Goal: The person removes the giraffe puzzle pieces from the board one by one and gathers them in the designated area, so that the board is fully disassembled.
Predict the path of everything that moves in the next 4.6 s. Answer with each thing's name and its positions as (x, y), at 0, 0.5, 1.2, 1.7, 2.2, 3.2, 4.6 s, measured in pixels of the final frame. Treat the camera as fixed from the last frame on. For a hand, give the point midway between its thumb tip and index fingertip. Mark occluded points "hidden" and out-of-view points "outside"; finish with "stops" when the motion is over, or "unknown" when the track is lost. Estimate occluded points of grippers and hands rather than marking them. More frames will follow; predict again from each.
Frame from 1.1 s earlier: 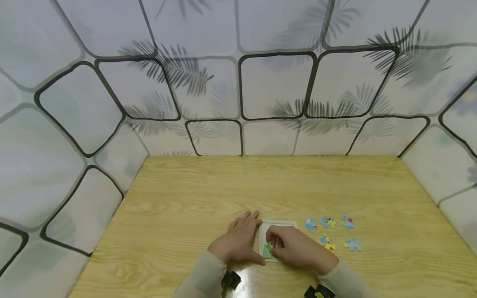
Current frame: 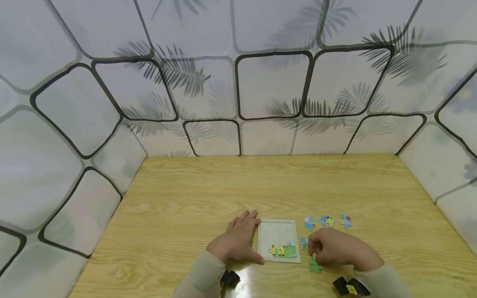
yellow and green giraffe-legs puzzle piece: (278, 250) (278, 250) (276, 251) (293, 242) (329, 265) hidden (332, 262)
green puzzle piece with blue tip: (291, 251) (291, 251) (291, 251) (291, 251) (291, 251) (291, 251) (345, 259)
right hand: (315, 257) (278, 245) (275, 251) (291, 241) (327, 259) (299, 247) (340, 251)

